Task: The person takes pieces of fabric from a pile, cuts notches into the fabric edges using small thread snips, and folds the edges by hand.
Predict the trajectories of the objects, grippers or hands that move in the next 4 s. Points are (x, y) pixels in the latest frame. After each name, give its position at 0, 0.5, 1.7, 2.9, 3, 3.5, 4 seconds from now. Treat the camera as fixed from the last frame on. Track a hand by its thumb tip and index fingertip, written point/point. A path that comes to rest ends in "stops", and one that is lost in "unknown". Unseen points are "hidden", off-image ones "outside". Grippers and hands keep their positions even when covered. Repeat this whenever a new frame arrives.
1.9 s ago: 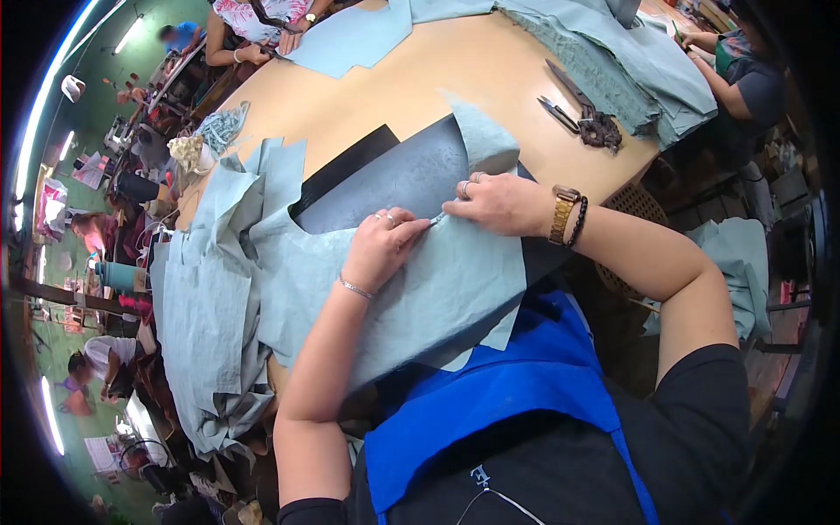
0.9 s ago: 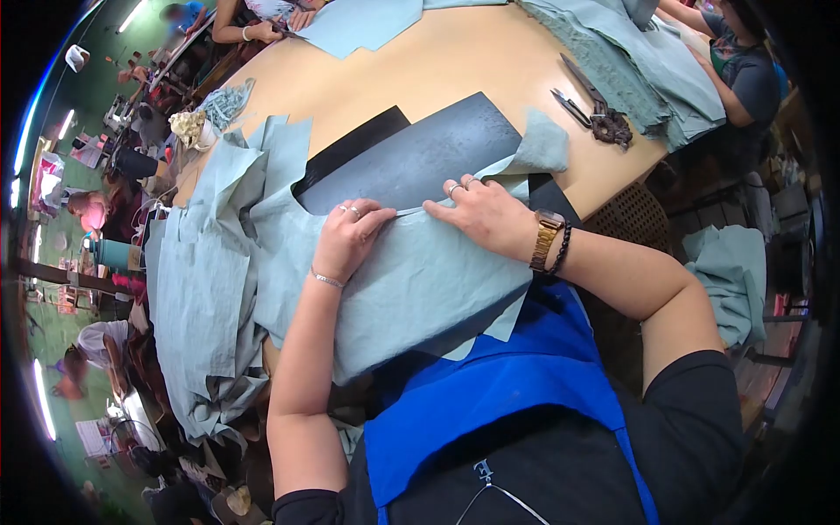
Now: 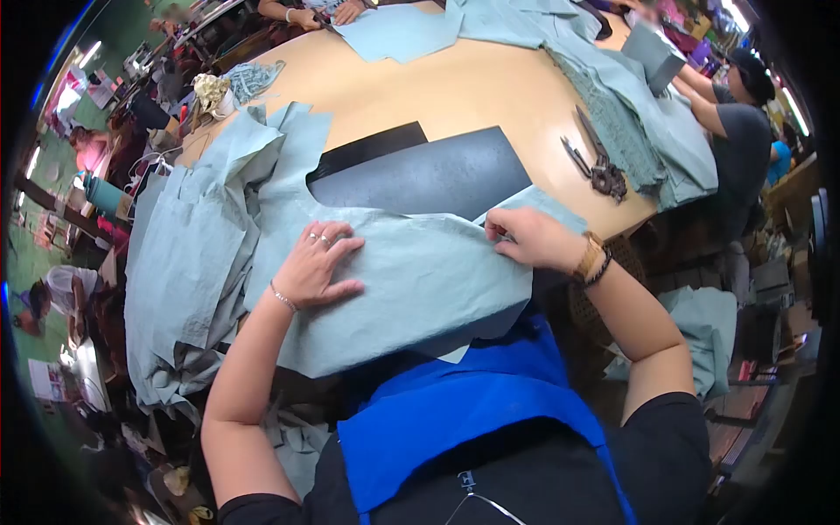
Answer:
light blue fabric piece: (407, 276) (485, 250) (476, 257) (478, 225) (479, 223) (478, 224) (479, 212)
left hand: (363, 287)/(360, 242) (477, 304)/(453, 248) (418, 234)/(418, 221) (382, 277)/(386, 272) (376, 280)/(382, 275) (352, 286)/(363, 281) (344, 286)/(353, 283)
right hand: (500, 244)/(495, 229) (457, 193)/(440, 174) (445, 215)/(439, 163) (421, 308)/(401, 256) (421, 313)/(399, 260) (418, 320)/(392, 267) (414, 330)/(379, 274)

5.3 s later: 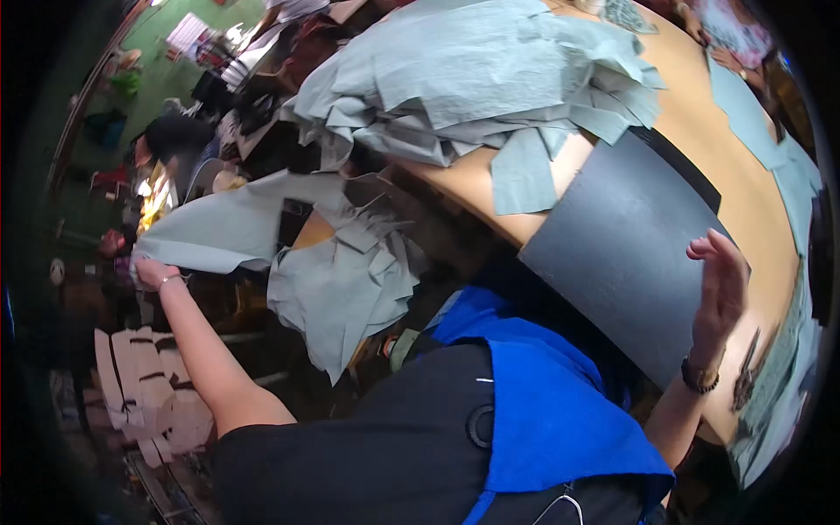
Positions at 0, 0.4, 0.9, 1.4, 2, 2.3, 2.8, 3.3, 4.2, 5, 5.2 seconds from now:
light blue fabric piece: (217, 230) (270, 283) (374, 275) (374, 275) hidden hidden hidden hidden hidden hidden hidden
light blue fabric piece: (472, 63) (472, 63) (472, 63) (476, 60) (644, 235) (610, 222) (653, 193) stops
small black thread snips: (754, 352) (754, 352) (754, 352) (754, 352) (754, 352) (754, 352) (756, 340) (723, 297) (658, 281) stops
left hand: (138, 245)/(142, 234) (330, 215)/(311, 217) (394, 91)/(382, 74) (590, 74)/(576, 55) (640, 316)/(665, 277) (590, 270)/(604, 248) (617, 208)/(605, 180) (629, 230)/(636, 221) (620, 217)/(629, 203) (619, 213)/(626, 191) (619, 215)/(627, 194)
right hand: (709, 258)/(710, 230) (679, 251)/(678, 239) (679, 247)/(678, 239) (680, 248)/(679, 240) (767, 280)/(764, 268) (693, 253)/(705, 236) (751, 342)/(760, 341) (727, 292)/(713, 282) (656, 259)/(635, 266) stops

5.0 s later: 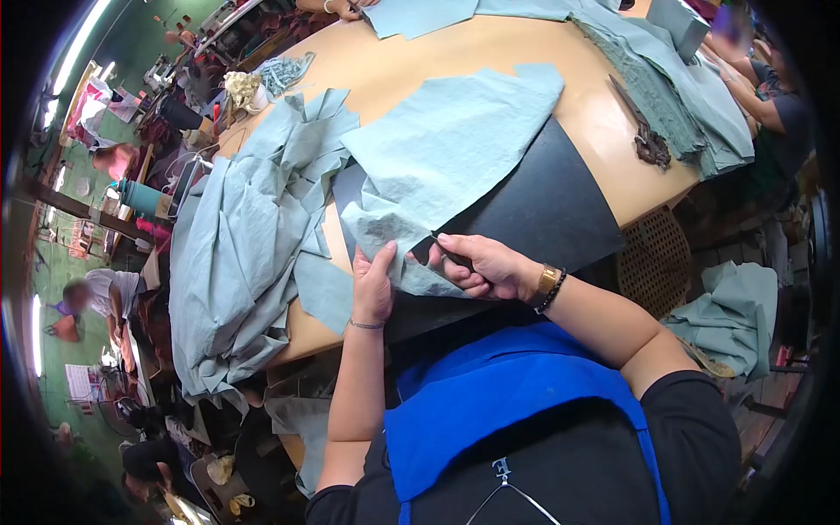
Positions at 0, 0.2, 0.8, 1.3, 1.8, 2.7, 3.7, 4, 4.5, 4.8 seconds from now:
light blue fabric piece: (436, 151) (436, 152) (442, 148) (435, 182) (402, 176) (371, 175) (367, 174) (370, 172) (396, 202) (409, 191)
small black thread snips: (451, 252) (452, 253) (449, 255) (566, 111) (623, 91) (489, 178) (488, 180) (490, 182) (578, 131) (616, 110)
left hand: (387, 241)/(376, 219) (388, 241)/(379, 219) (390, 248)/(381, 224) (383, 216)/(368, 188) (398, 213)/(371, 177) (445, 185)/(441, 185) (442, 184)/(437, 182) (447, 188)/(441, 183) (439, 187)/(412, 144) (435, 179)/(404, 137)
right hand: (443, 235)/(433, 262) (440, 237)/(434, 264) (437, 241)/(433, 268) (560, 119)/(554, 104) (617, 106)/(621, 90) (484, 163)/(470, 183) (482, 165)/(471, 187) (482, 164)/(470, 185) (567, 114)/(570, 98) (531, 224)/(526, 181)

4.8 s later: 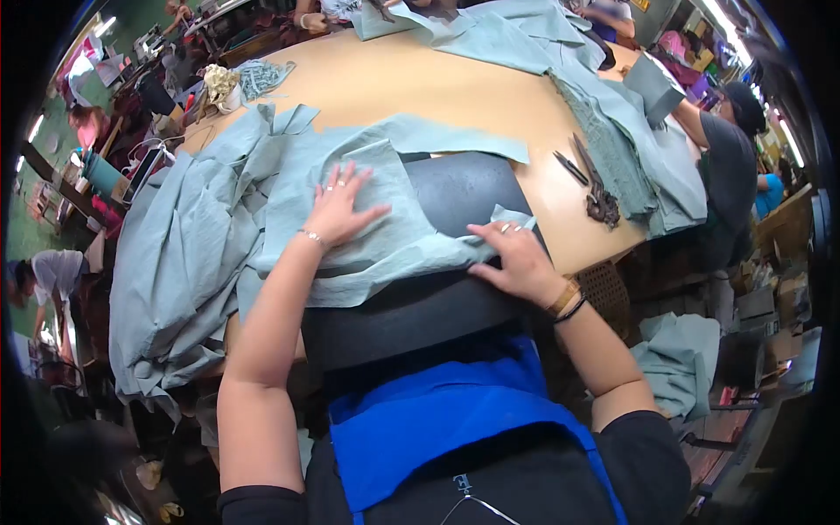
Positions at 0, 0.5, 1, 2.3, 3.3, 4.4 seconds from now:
light blue fabric piece: (361, 223) (368, 291) (395, 282) (423, 284) (405, 282) (436, 268)
left hand: (387, 215)/(364, 168) (386, 315)/(359, 243) (389, 292)/(364, 230) (435, 236)/(448, 233) (406, 224)/(420, 223) (373, 286)/(346, 250)
right hand: (474, 270)/(475, 229) (552, 169)/(546, 172) (493, 246)/(475, 215) (493, 238)/(484, 234) (476, 252)/(463, 232) (532, 179)/(541, 164)

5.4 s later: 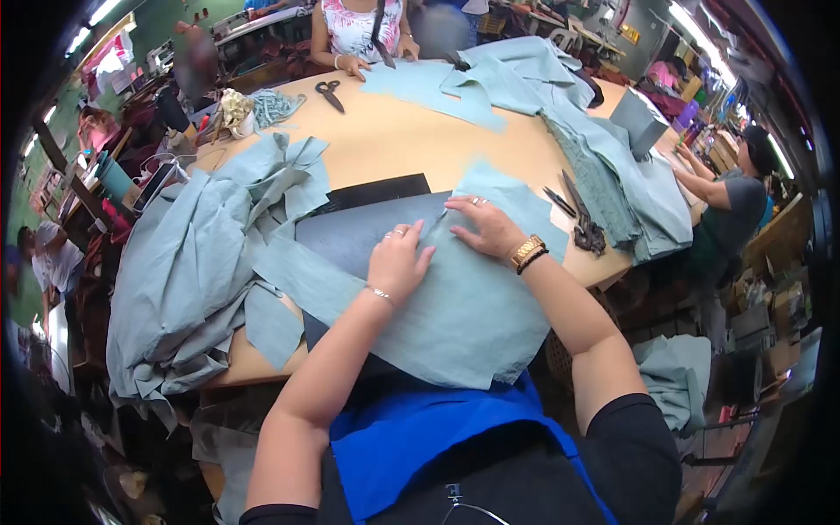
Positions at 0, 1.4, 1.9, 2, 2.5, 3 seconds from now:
light blue fabric piece: (466, 295) (456, 301) (446, 312) (445, 314) stops
left hand: (430, 251)/(423, 227) (406, 282)/(410, 271) (398, 286)/(404, 278) (395, 287)/(401, 281) (387, 293)/(388, 288) (373, 299)/(381, 295)
right hand: (454, 229)/(450, 206) (440, 280)/(426, 243) (432, 303)/(414, 260) (429, 307)/(414, 264) (421, 317)/(408, 273) (415, 321)/(400, 281)

